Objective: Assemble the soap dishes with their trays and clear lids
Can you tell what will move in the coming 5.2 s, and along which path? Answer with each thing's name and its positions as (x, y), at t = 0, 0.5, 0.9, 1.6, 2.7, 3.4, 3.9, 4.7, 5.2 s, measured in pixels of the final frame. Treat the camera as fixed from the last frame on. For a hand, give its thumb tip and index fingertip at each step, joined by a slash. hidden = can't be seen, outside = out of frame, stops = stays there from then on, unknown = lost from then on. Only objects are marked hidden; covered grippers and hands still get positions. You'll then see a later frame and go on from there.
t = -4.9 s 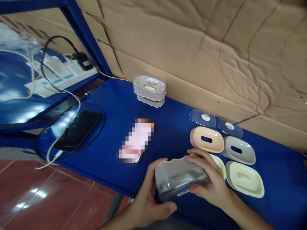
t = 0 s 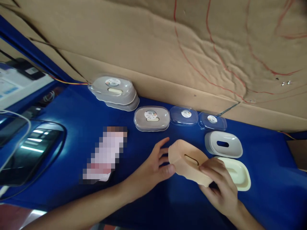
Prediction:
peach slotted soap dish: (190, 163) (178, 159) (175, 158) (175, 156) (173, 152) (172, 154) (168, 152) (182, 120) (184, 120)
clear lid with sticker: (184, 115) (184, 115) (185, 125) (179, 154) (177, 150) (177, 152) (174, 152) (185, 116) (186, 117)
cream soap tray: (191, 161) (178, 158) (174, 158) (172, 155) (170, 151) (171, 151) (169, 150) (182, 120) (183, 120)
cream soap tray: (237, 174) (237, 174) (237, 174) (237, 174) (237, 174) (237, 174) (237, 174) (237, 174) (222, 174)
left hand: (175, 164)/(170, 139) (167, 151)/(173, 148) (165, 149)/(171, 146) (159, 141)/(175, 144) (157, 141)/(168, 142) (170, 154)/(169, 143) (167, 150)/(167, 142) (159, 141)/(170, 143) (166, 149)/(172, 153)
right hand: (201, 176)/(199, 169) (193, 148)/(190, 129) (184, 137)/(185, 119) (183, 173)/(173, 144) (182, 168)/(175, 143) (185, 168)/(176, 142) (183, 162)/(173, 141) (194, 135)/(185, 123) (215, 168)/(202, 159)

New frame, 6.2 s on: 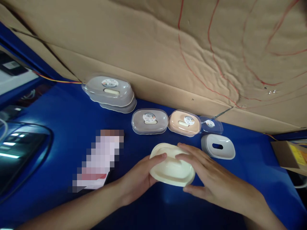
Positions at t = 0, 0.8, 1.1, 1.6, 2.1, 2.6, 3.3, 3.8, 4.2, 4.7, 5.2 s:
grey slotted soap dish: (219, 147) (195, 151) (176, 159) (175, 161) (174, 161) (175, 162) (176, 167) (175, 166) (177, 166) (175, 161) (172, 159)
clear lid with sticker: (212, 126) (212, 126) (212, 126) (212, 126) (211, 131) (207, 155) (182, 168) (182, 165) (182, 163) (178, 157) (175, 156)
cream soap tray: (172, 165) (169, 160) (157, 165) (174, 159) (175, 159) (176, 160) (175, 163) (175, 163) (177, 164) (176, 159) (171, 157)
left hand: (168, 152)/(175, 153) (161, 145)/(176, 148) (161, 147)/(182, 156) (164, 149)/(177, 152) (164, 148)/(174, 149) (165, 148)/(177, 151) (165, 150)/(180, 155) (165, 151)/(178, 154) (165, 151)/(180, 157) (162, 147)/(172, 151) (165, 150)/(173, 148)
right hand: (192, 182)/(181, 156) (193, 168)/(191, 158) (171, 182)/(167, 167) (193, 157)/(188, 145) (208, 140)/(209, 123) (209, 176)/(203, 142) (186, 187)/(176, 156) (187, 187)/(177, 153) (188, 189)/(179, 148) (181, 180)/(175, 146) (179, 178)/(171, 146)

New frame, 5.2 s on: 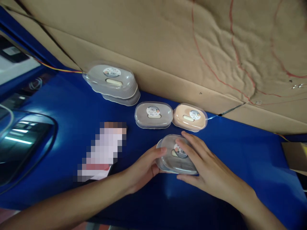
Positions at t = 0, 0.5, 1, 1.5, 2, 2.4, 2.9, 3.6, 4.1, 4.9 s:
grey slotted soap dish: (154, 116) (154, 116) (160, 135) (172, 167) (165, 174) (174, 168) (179, 179) (170, 154) (171, 151) (159, 145)
clear lid with sticker: (154, 113) (154, 113) (160, 130) (168, 138) (162, 132) (155, 121) stops
cream soap tray: (154, 116) (154, 116) (154, 116) (154, 116) (167, 171) (175, 166) (183, 186) (183, 181) (175, 191) (164, 178)
grey slotted soap dish: (176, 156) (228, 125) (222, 128) (228, 129) stops
clear lid with sticker: (179, 153) (233, 122) (224, 126) (228, 125) stops
cream soap tray: (175, 153) (202, 139) (220, 129) stops
left hand: (169, 147)/(177, 144) (161, 145)/(169, 131) (157, 142)/(159, 131) (167, 154)/(165, 137) (156, 143)/(160, 132) (173, 184)/(178, 153) (188, 187)/(183, 165) (173, 169)/(170, 147) (177, 178)/(174, 148) (172, 167)/(179, 152)
right hand: (182, 174)/(176, 143) (224, 135)/(231, 112) (220, 136)/(223, 117) (184, 180)/(186, 152) (185, 183)/(176, 176) (185, 181)/(178, 172) (202, 181)/(200, 180) (202, 174)/(196, 177) (190, 191)/(189, 191) (188, 132)/(191, 110)

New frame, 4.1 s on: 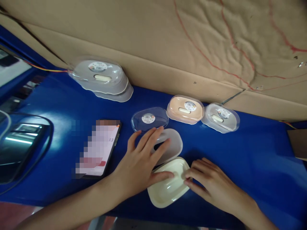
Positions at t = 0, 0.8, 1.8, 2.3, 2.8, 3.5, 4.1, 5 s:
grey slotted soap dish: (167, 145) (152, 137) stops
cream soap tray: (169, 183) (152, 167) stops
peach slotted soap dish: (185, 111) (182, 112) (177, 164) (172, 153) (195, 137) (192, 131) stops
cream soap tray: (184, 111) (183, 112) (177, 163) (174, 152) (172, 169) (198, 205) (208, 169) (211, 153)
grey slotted soap dish: (220, 119) (220, 119) (220, 119) (220, 119) (220, 119) (220, 119) (217, 114) (233, 117)
clear lid with sticker: (223, 116) (223, 116) (223, 116) (223, 116) (223, 116) (223, 116) (219, 111) (235, 113)
cream soap tray: (218, 119) (218, 119) (218, 119) (218, 119) (218, 119) (218, 119) (217, 116) (229, 119)
left hand: (173, 171)/(168, 142) (166, 161)/(173, 146) (172, 190)/(170, 138) (167, 182)/(165, 130) (172, 204)/(169, 137) outside/(207, 185) (197, 181)/(194, 156) (183, 182)/(194, 168)
right hand: (187, 183)/(186, 183) (184, 125)/(185, 101) (185, 123)/(183, 108) (178, 179)/(170, 124) (195, 161)/(186, 120) (197, 145)/(188, 120) (215, 127)/(219, 100) (228, 130)/(233, 101)

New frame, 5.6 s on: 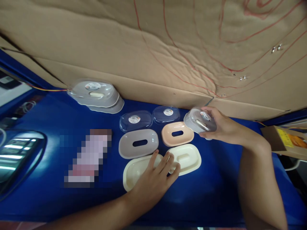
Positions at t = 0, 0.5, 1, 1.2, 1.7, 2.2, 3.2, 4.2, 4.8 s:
grey slotted soap dish: (200, 122) (188, 132) (174, 164) (175, 167) (175, 167) (173, 161) (204, 135) (207, 136) (207, 136)
clear lid with sticker: (203, 119) (192, 127) (201, 114) (197, 118) (192, 116) stops
cream soap tray: (201, 125) (190, 133) (174, 161) (174, 165) (173, 164) (172, 159) (173, 173) (215, 163) (211, 160)
left hand: (171, 176)/(179, 166) (177, 179)/(167, 140) (168, 186)/(168, 146) (168, 193)/(169, 148) (170, 198)/(169, 146) (169, 191)/(167, 142) (171, 219)/(173, 152) (175, 194)/(180, 189) (167, 177)/(174, 172)
right hand: (200, 134)/(201, 110) (192, 149)/(187, 116) (199, 127)/(199, 106) (200, 127)/(194, 112) (194, 126)/(190, 109) (182, 182)/(168, 132) (203, 143)/(200, 123) (221, 176)/(214, 156) (209, 174)/(203, 158)

